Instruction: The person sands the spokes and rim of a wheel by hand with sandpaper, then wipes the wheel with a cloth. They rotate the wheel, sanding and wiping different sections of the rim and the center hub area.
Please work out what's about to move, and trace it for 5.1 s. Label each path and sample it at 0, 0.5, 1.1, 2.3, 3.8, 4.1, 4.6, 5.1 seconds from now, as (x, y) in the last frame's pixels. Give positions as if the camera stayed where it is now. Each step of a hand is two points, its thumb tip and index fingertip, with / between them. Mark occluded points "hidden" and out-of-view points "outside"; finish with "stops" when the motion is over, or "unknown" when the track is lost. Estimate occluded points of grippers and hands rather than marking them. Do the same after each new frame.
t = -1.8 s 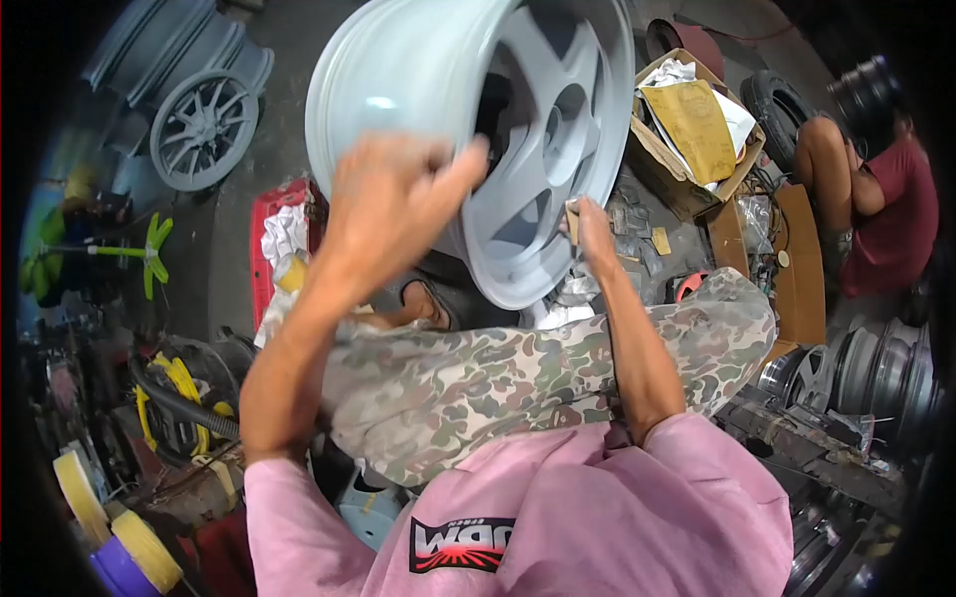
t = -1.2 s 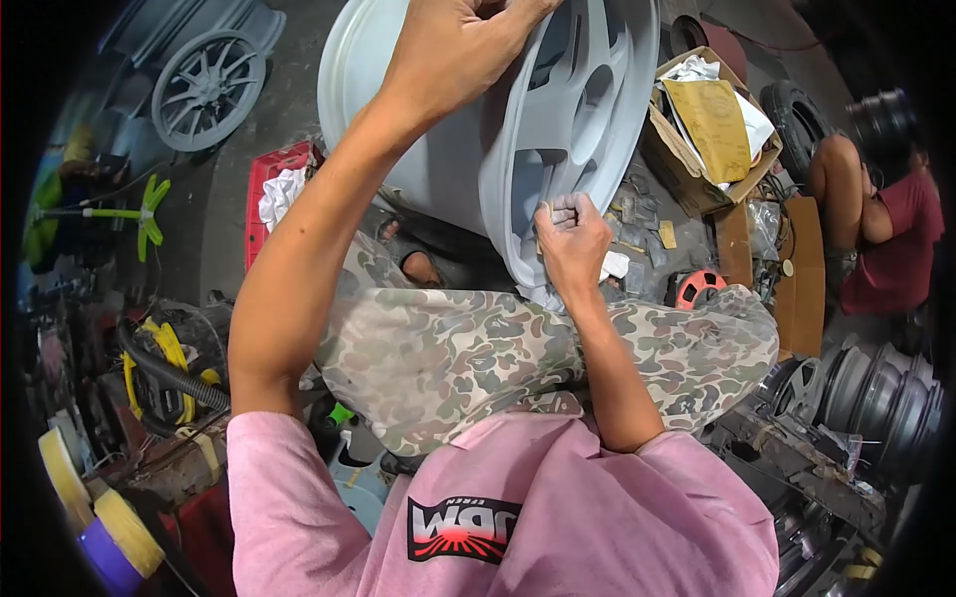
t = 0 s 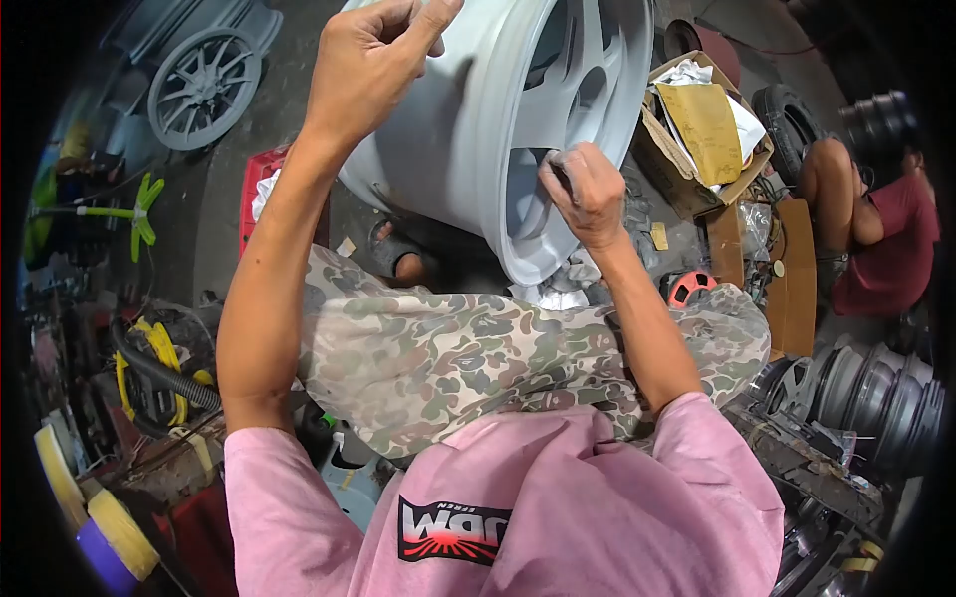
light gray five-spoke wheel: (496, 107) (495, 111) (491, 109) (473, 99) (422, 77) (430, 76) (440, 69) (440, 70)
sandpaper pad with white cloth: (560, 172) (561, 167) (592, 210) (558, 163) (451, 168) (482, 146) (517, 121) (477, 151)
left hand: (450, 3)/(429, 53) (456, 1)/(433, 46) outside/(421, 47) (457, 26)/outside (297, 6)/outside (314, 8)/outside stops
right hand: (551, 164)/(563, 161) (544, 172)/(554, 167) (585, 209)/(588, 206) (561, 187)/(550, 160) (459, 194)/(477, 182) (475, 173)/(473, 163) (502, 141)/(493, 127) (489, 180)/(471, 168)

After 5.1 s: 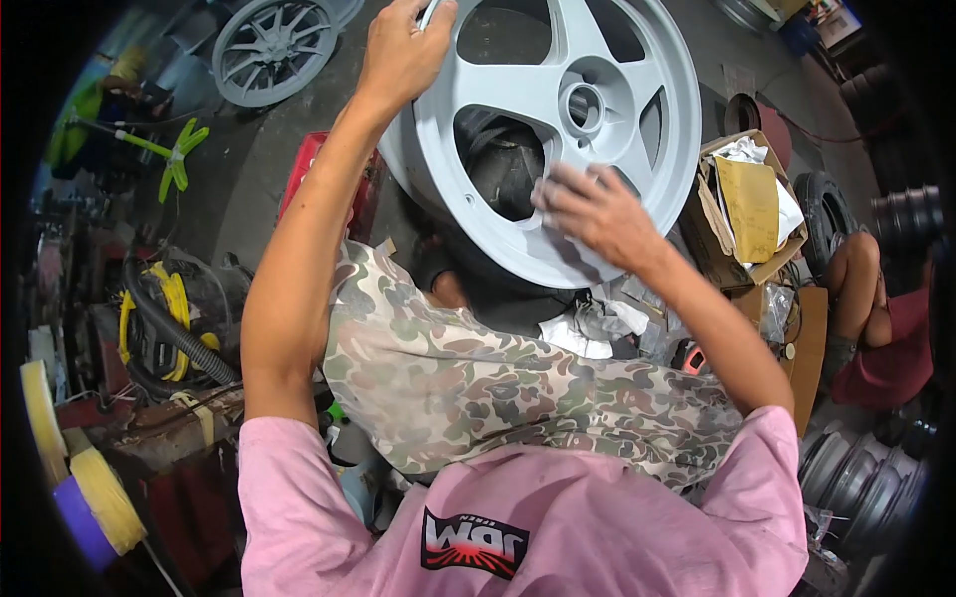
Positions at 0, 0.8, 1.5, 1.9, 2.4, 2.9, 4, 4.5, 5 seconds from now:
light gray five-spoke wheel: (553, 109) (558, 111) (561, 113) (553, 112) (554, 108) (559, 114) (578, 118) (582, 121) (599, 140)
sandpaper pad with white cloth: (560, 194) (651, 171) (587, 149) (580, 152) (556, 119) (568, 163) (519, 222) (489, 166) (652, 236)
left hand: (447, 2)/outside outside (466, 3)/outside (461, 5)/outside (453, 1)/outside (460, 5)/outside (484, 15)/outside (500, 11)/outside (559, 14)/outside
right hand: (565, 225)/(550, 209) (630, 193)/(620, 166) (569, 145)/(594, 147) (568, 148)/(590, 147) (554, 125)/(568, 113) (557, 178)/(581, 174) (496, 232)/(510, 237) (487, 184)/(488, 185) (643, 254)/(632, 240)

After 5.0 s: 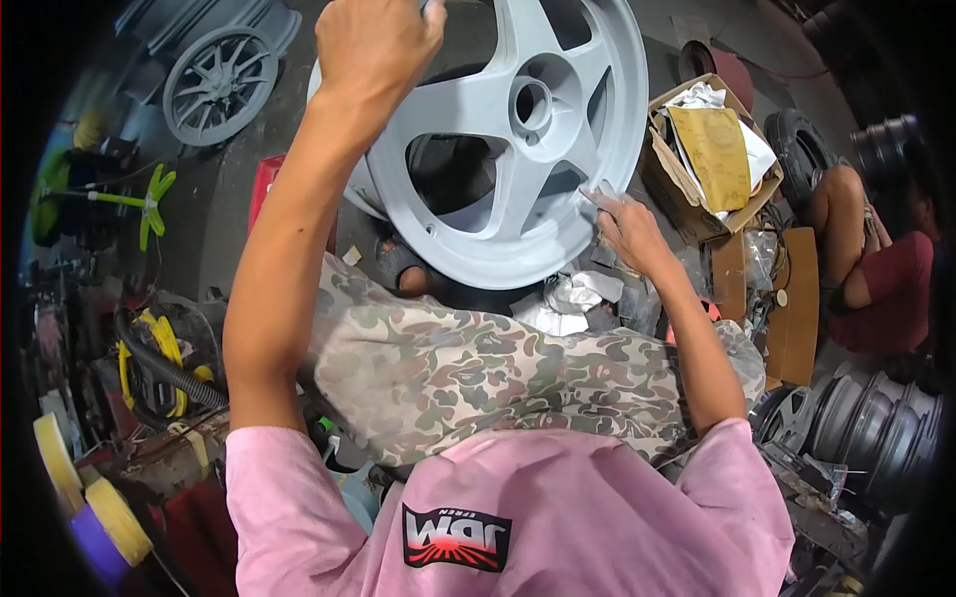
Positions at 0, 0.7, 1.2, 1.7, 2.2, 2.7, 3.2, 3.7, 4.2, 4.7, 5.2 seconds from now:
light gray five-spoke wheel: (500, 112) (492, 106) (482, 106) (476, 103) (473, 97) (475, 93) (488, 94) (490, 87) (488, 82) stops
sandpaper pad with white cloth: (602, 199) (557, 220) (583, 177) (572, 203) (558, 206) (574, 202) (571, 175) (572, 153) (601, 91) (605, 135) (613, 129)
left hand: (431, 0)/outside outside outside outside outside outside outside outside stops
right hand: (595, 219)/(582, 207) (553, 232)/(551, 216) (587, 196)/(574, 181) (565, 221)/(562, 207) (551, 218)/(555, 208) (560, 214)/(568, 205) (585, 159)/(562, 165) (579, 158)/(557, 171) (615, 102)/(595, 90) (609, 148)/(595, 138) (605, 156)/(601, 146)

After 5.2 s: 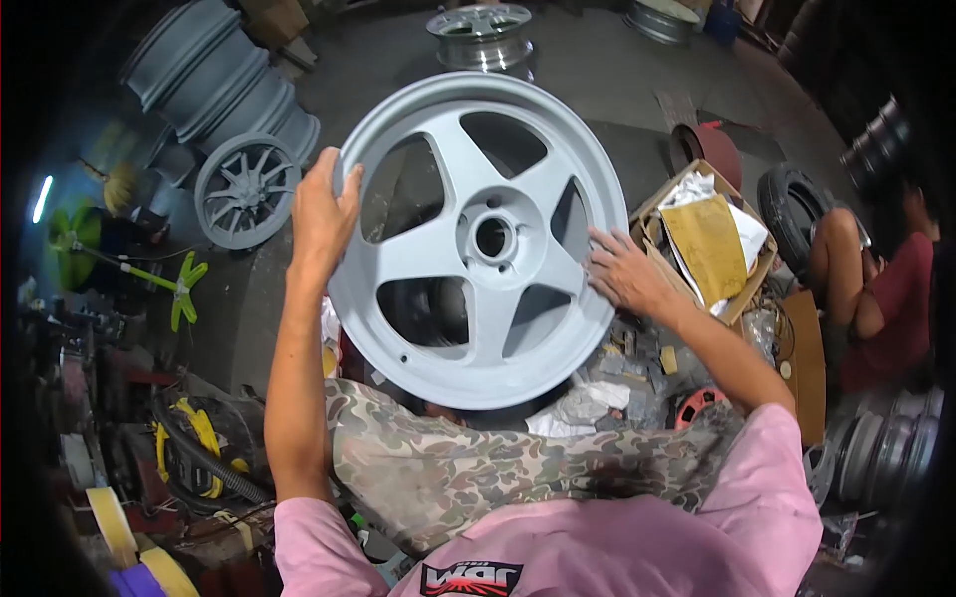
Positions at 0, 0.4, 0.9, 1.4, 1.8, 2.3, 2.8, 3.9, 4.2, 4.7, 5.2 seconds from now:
sandpaper pad with white cloth: (600, 254) (565, 239) (571, 194) (617, 175) (595, 187) (604, 211) (602, 242) (577, 159) (588, 178) (563, 143) (550, 135)
right hand: (594, 282)/(591, 271) (563, 235)/(561, 247) (576, 177)/(565, 186) (630, 161)/(615, 166) (596, 216)/(582, 191) (603, 236)/(589, 221) (596, 252)/(598, 242) (572, 158)/(571, 160) (582, 178)/(580, 173) (559, 144)/(557, 138) (549, 139)/(547, 132)

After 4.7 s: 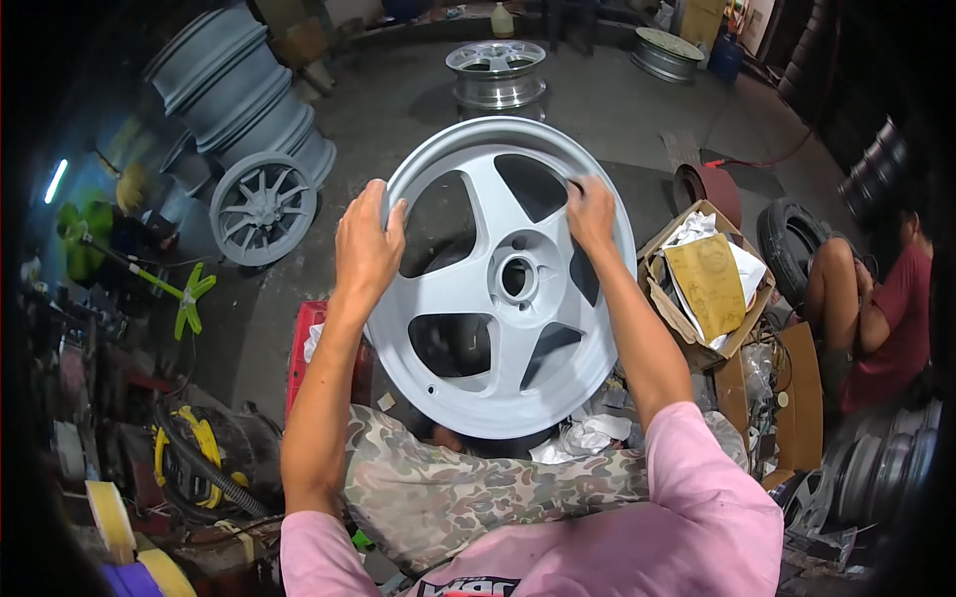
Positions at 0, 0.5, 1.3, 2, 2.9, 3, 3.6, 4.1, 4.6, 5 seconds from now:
light gray five-spoke wheel: (502, 278) (498, 276) (496, 275) (490, 274) (481, 284) (480, 287) (480, 294) stops
sandpaper pad with white cloth: (577, 187) (565, 179) (572, 179) (532, 154) (484, 229) (475, 187) (521, 216) (487, 179) (484, 225) (458, 191)
left hand: (401, 200)/(386, 194) (402, 201)/(387, 197) (398, 198)/(385, 195) (377, 187)/(394, 191) (398, 193)/(413, 193) (402, 194)/(415, 193) (399, 197)/(410, 195) (403, 200)/(412, 200) stops
right hand: (573, 188)/(571, 182) (564, 183)/(562, 176) (566, 190)/(567, 183) (526, 171)/(523, 148) (498, 238)/(485, 233) (497, 204)/(482, 196) (521, 216)/(522, 210) (484, 209)/(475, 189) (485, 216)/(487, 229) (475, 161)/(452, 168)

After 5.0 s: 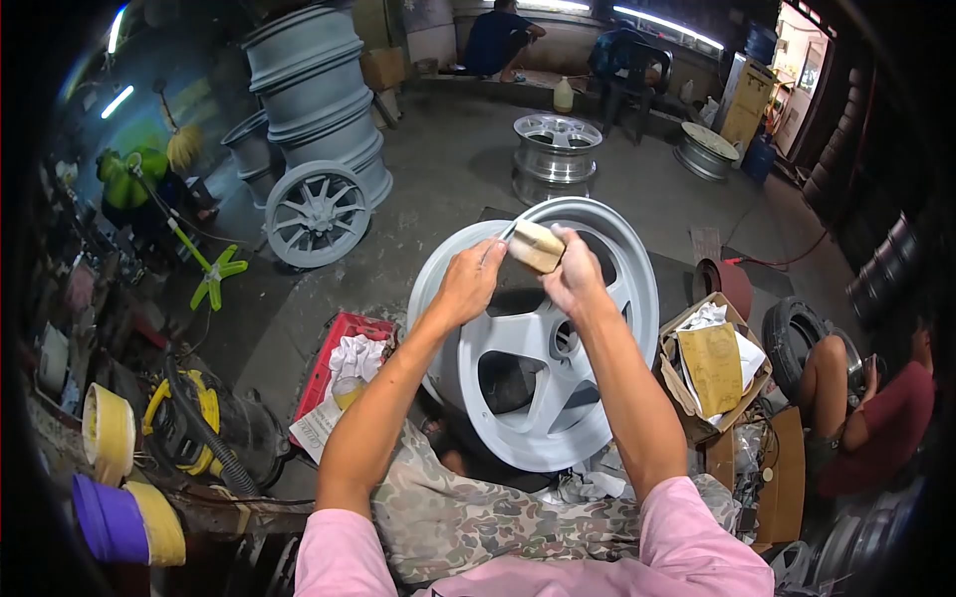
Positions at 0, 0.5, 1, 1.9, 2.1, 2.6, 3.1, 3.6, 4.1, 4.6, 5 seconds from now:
light gray five-spoke wheel: (542, 334) (543, 324) (540, 316) (545, 315) (546, 318) (531, 331) (531, 328) stops
sandpaper pad with white cloth: (535, 246) (593, 228) (491, 258) (534, 217) (630, 267) (570, 401) (546, 438) (516, 398) (518, 449) (547, 444) (494, 429)
left hand: (500, 245)/(503, 246) (475, 226)/(479, 238) (469, 224)/(471, 236) (462, 254)/(458, 235) (470, 249)/(457, 232) (453, 244)/(457, 238) (451, 241)/(459, 237) (447, 241)/(453, 237) stops
right hand: (555, 225)/(533, 226) (597, 232)/(591, 232) (499, 275)/(489, 262) (544, 242)/(536, 233) (631, 287)/(628, 283) (564, 427)/(554, 415) (548, 449)/(537, 438) (524, 408)/(516, 394) (533, 463)/(519, 450) (555, 459)/(545, 444) (499, 435)/(490, 425)

